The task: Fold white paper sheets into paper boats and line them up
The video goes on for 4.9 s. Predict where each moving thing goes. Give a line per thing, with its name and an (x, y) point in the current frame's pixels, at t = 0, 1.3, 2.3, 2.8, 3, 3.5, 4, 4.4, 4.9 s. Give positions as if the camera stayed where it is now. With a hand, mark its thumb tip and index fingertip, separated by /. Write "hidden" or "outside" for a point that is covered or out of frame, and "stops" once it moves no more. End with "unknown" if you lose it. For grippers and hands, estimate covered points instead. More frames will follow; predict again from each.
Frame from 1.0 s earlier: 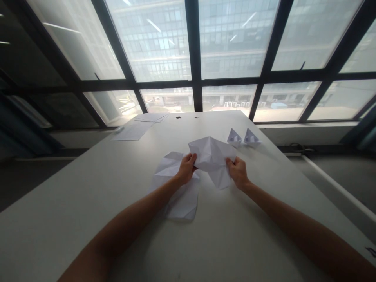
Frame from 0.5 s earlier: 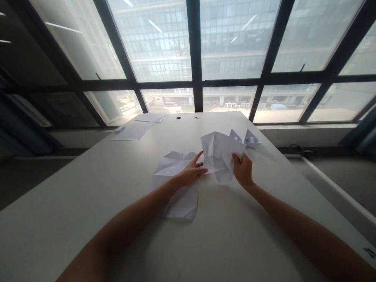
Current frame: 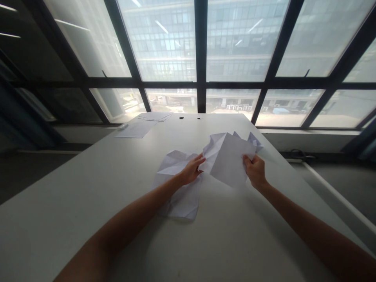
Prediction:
white creased paper sheet (paper boat): (226, 159) (204, 194) (166, 190) (161, 192) (163, 193) (162, 192) (162, 191) (161, 190) (164, 188)
left hand: (206, 161)/(208, 154) (176, 142)/(187, 152) (166, 163)/(167, 155) (155, 169)/(154, 163) (145, 194)/(146, 174) (141, 196)/(139, 200) (138, 193)/(137, 197) (144, 195)/(142, 185) (152, 212)/(169, 203)
right hand: (243, 155)/(244, 160) (216, 155)/(216, 156) (188, 172)/(186, 163) (173, 192)/(176, 177) (173, 191)/(176, 176) (173, 190)/(175, 175) (172, 189)/(174, 174) (173, 189)/(174, 175) (177, 186)/(178, 172)

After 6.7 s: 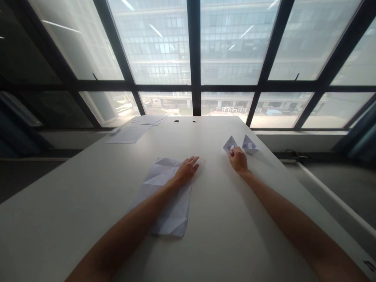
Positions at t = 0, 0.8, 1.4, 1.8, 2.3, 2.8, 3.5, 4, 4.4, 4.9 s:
white paper boat: (231, 146) (206, 178) (209, 177) (210, 175) (207, 175) (208, 176) (209, 173) (213, 165) (206, 159) (205, 158)
left hand: (198, 164)/(200, 157) (206, 169)/(207, 165) (199, 159)/(200, 161) (206, 169)/(208, 166) (207, 171)/(208, 165) (206, 167)/(207, 167) (202, 163)/(205, 162) (196, 159)/(199, 158) (192, 155)/(196, 153) (181, 162)/(184, 159)
right hand: (231, 154)/(229, 153) (211, 173)/(206, 165) (219, 167)/(216, 170) (219, 167)/(216, 173) (222, 168)/(221, 161) (218, 164)/(221, 169) (228, 162)/(226, 166) (239, 156)/(240, 159) (226, 164)/(227, 165) (233, 151)/(234, 152)

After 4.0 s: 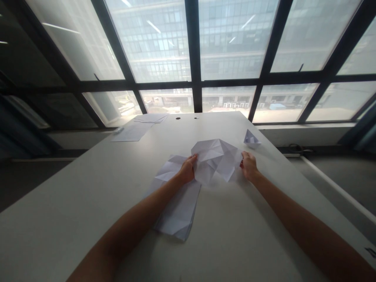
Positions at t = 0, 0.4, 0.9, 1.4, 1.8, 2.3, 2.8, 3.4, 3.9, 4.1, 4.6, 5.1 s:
white paper boat: (216, 161) (208, 155) (207, 153) (168, 195) (171, 192) (169, 194) (170, 191) (171, 194) (167, 193) (170, 188) stops
white paper boat: (251, 139) (251, 139) (251, 139) (251, 139) (251, 139) (251, 139) (251, 139) (251, 139) (251, 139) (251, 139) (251, 139) (223, 150)
left hand: (198, 154)/(201, 154) (194, 151)/(198, 149) (183, 158)/(186, 155) (153, 216)/(150, 207) (142, 211)/(150, 206) (132, 215)/(128, 227) (151, 219)/(152, 192) (177, 168)/(180, 162) (202, 163)/(201, 155) (202, 159)/(202, 153) (207, 154)/(208, 149) (213, 152)/(211, 146)
right hand: (241, 151)/(242, 153) (228, 159)/(229, 160) (235, 146)/(235, 147) (190, 159)/(189, 160) (193, 161)/(190, 159) (174, 181)/(176, 172) (170, 186)/(174, 172) (172, 193)/(174, 176) (173, 212)/(170, 196) (180, 230)/(174, 211) (242, 149)/(241, 143) (230, 157)/(227, 157)

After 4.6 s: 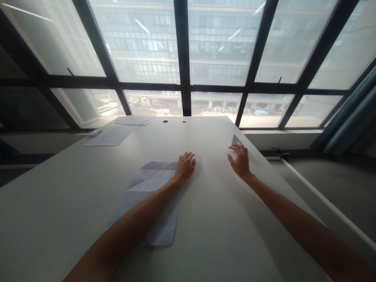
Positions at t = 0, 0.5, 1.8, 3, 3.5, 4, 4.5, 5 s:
white paper boat: (236, 143) (210, 156) (206, 174) (210, 173) (211, 174) (217, 167) (210, 159) (211, 156)
left hand: (194, 160)/(195, 155) (200, 159)/(199, 152) (196, 156)/(197, 160) (205, 166)/(206, 165) (207, 168)/(208, 166) (202, 161)/(203, 160) (196, 155)/(197, 154) (194, 155)/(195, 153)
right hand: (229, 155)/(228, 149) (217, 163)/(215, 163) (218, 162)/(217, 169) (224, 162)/(223, 161) (223, 158)/(223, 160) (241, 155)/(239, 157) (221, 162)/(223, 159) (234, 155)/(235, 157)

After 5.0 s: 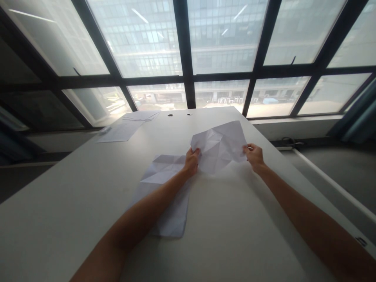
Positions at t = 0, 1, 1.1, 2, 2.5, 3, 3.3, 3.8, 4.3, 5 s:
white paper boat: (219, 147) (230, 158) (231, 157) (218, 168) (217, 170) (219, 169) (218, 167) (218, 170) (219, 167) (217, 172)
left hand: (201, 147)/(201, 145) (209, 154)/(212, 152) (206, 151)/(209, 150) (210, 159)/(214, 153) (215, 165)/(217, 155) stops
right hand: (242, 145)/(244, 148) (241, 149)/(241, 146) (230, 156)/(231, 150) (221, 173)/(215, 166) (212, 160)/(211, 152) (222, 153)/(222, 147) (235, 191)/(228, 172) (247, 193)/(238, 187) unknown

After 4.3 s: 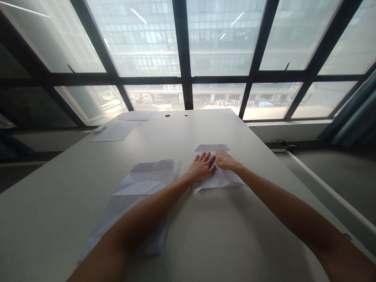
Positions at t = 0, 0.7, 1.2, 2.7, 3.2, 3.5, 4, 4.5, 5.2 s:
white paper boat: (216, 168) (213, 173) (213, 172) (222, 167) stops
left hand: (216, 166)/(215, 156) (214, 165)/(214, 157) (216, 170)/(216, 159) (223, 182)/(224, 164) (223, 182)/(224, 165) unknown

